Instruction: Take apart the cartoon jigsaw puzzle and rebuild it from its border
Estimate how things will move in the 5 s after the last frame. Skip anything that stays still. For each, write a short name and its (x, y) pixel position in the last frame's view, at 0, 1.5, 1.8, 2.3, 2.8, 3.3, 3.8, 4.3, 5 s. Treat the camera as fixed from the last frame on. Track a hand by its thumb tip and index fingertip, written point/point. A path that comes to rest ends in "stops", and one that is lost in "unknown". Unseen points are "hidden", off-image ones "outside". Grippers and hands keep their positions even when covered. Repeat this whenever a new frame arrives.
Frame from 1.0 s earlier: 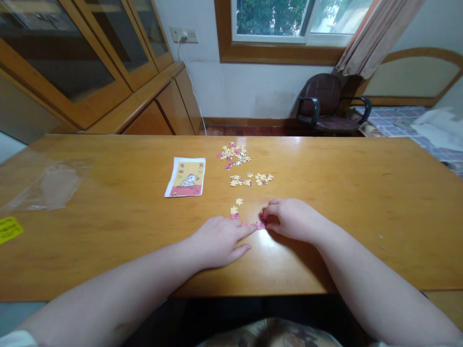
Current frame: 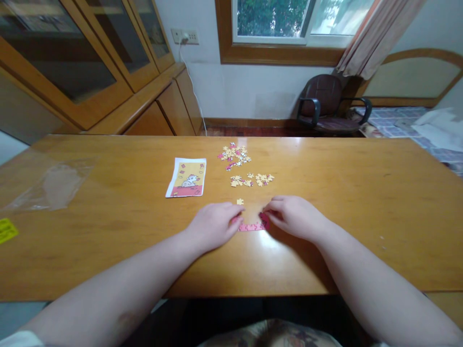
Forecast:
pink puzzle border section: (251, 227) (251, 227) (251, 227) (251, 227) (251, 227) (251, 227) (251, 227) (250, 228) (253, 247)
yellow and white puzzle piece: (240, 201) (267, 196) (269, 197) (262, 206) (262, 207) (262, 208) (263, 207) (263, 209) (268, 227)
left hand: (240, 219)/(243, 212) (230, 195)/(235, 197) (233, 199)/(239, 201) (257, 240)/(263, 220) (257, 241)/(263, 220) unknown
right hand: (268, 215)/(264, 217) (270, 199)/(264, 200) (273, 199)/(271, 199) (264, 207)/(263, 206) (266, 209)/(262, 209) (266, 209)/(263, 208) (269, 205)/(268, 207) (270, 227)/(268, 212) (278, 242)/(277, 233)

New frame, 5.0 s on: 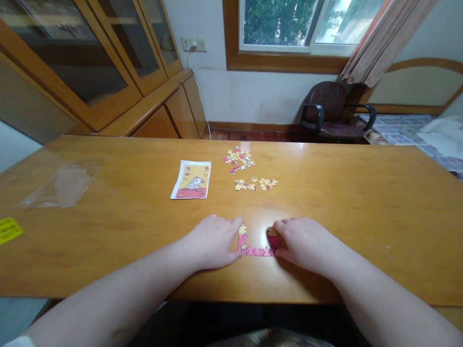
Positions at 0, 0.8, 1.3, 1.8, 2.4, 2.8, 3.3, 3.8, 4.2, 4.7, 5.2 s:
left hand: (242, 251)/(236, 234) (246, 242)/(237, 230) (242, 212)/(238, 215) (236, 181)/(237, 181) (238, 192)/(236, 189) (237, 193)/(234, 189) (237, 190)/(235, 185) (233, 187)/(235, 183) (237, 191)/(239, 189) (240, 191)/(240, 189) (238, 191)/(242, 192)
right hand: (280, 248)/(279, 239) (279, 245)/(280, 237) (280, 208)/(281, 212) (275, 183)/(272, 182) (259, 202)/(256, 190) (260, 198)/(260, 193) (260, 200)/(258, 194) (254, 212)/(250, 195) (249, 219)/(243, 197) (252, 212)/(249, 193) (257, 203)/(254, 198)

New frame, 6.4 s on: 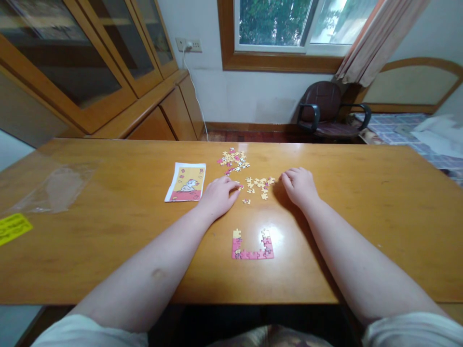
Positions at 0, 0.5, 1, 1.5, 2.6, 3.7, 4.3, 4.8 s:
yellow patterned puzzle piece: (246, 201) (246, 201) (246, 201) (246, 201) (257, 197) (263, 196) stops
yellow puzzle piece: (272, 180) (272, 180) (281, 174) hidden (282, 177) stops
left hand: (239, 192)/(240, 190) (235, 189)/(238, 185) (234, 187)/(236, 184) (234, 187)/(236, 184) (234, 189)/(234, 181) (224, 186)/(229, 186) (233, 190)/(239, 189) (233, 191)/(238, 193)
right hand: (282, 175)/(282, 184) (270, 182)/(269, 181) (283, 178)/(281, 175) (275, 180)/(273, 182) (256, 196)/(260, 199) (264, 184)/(265, 191) (263, 185)/(263, 191) (248, 209)/(241, 192)

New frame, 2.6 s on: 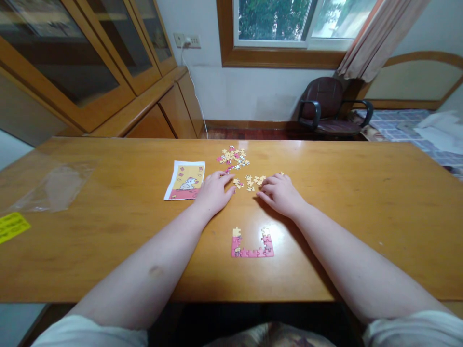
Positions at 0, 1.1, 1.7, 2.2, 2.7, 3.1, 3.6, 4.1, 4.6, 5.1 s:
yellow and red puzzle piece: (239, 184) (239, 184) (241, 187) (241, 187) (247, 187) (251, 188) (257, 190) stops
left hand: (234, 187)/(233, 179) (223, 184)/(229, 185) (232, 188)/(239, 187) (233, 190)/(237, 191) (237, 194)/(245, 196) (232, 192)/(238, 193) (249, 203)/(258, 192) (247, 200)/(252, 190) stops
right hand: (256, 194)/(260, 197) (264, 182)/(265, 189) (263, 183)/(263, 189) (248, 207)/(241, 190) (253, 197)/(247, 187) (253, 196)/(250, 190) (269, 188)/(270, 189) (261, 197)/(262, 196) stops

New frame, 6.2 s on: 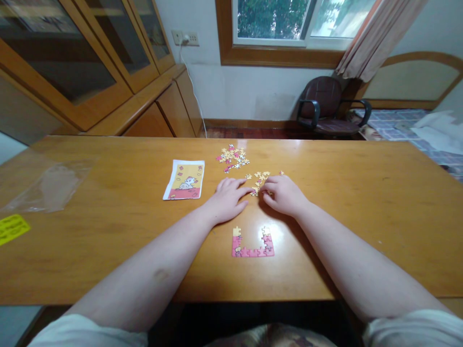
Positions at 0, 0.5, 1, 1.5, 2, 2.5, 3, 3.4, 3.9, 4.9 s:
left hand: (247, 202)/(252, 191) (247, 201)/(252, 191) (246, 199)/(253, 194) (247, 199)/(253, 194) (246, 199)/(253, 194) (238, 189)/(244, 186) (221, 181)/(226, 177) (223, 181)/(228, 175) (225, 181)/(228, 178) (239, 185)/(242, 182)
right hand: (264, 193)/(260, 195) (261, 196)/(258, 197) (262, 196)/(258, 197) (268, 188)/(263, 189) (291, 175)/(288, 175) (270, 188)/(268, 186) (266, 191)/(260, 189) (266, 190)/(260, 183) (266, 187)/(263, 178) (259, 190)/(257, 188)

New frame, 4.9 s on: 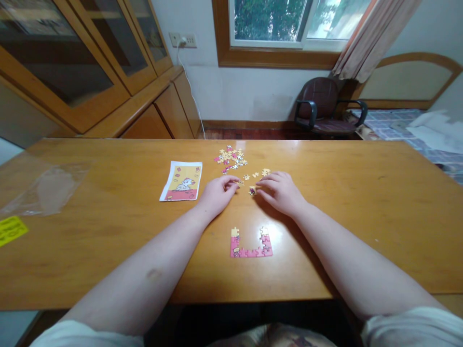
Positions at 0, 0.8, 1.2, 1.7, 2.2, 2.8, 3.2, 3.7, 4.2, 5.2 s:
left hand: (237, 186)/(240, 183) (243, 195)/(247, 190) (247, 202)/(252, 193) unknown
right hand: (257, 191)/(255, 188) (259, 195)/(259, 194) (256, 198)/(256, 197) (257, 197)/(256, 197) (257, 197)/(254, 197) (257, 198)/(254, 198) (257, 199)/(253, 200) (287, 177)/(278, 177) (269, 182)/(268, 183) (259, 201)/(257, 200)

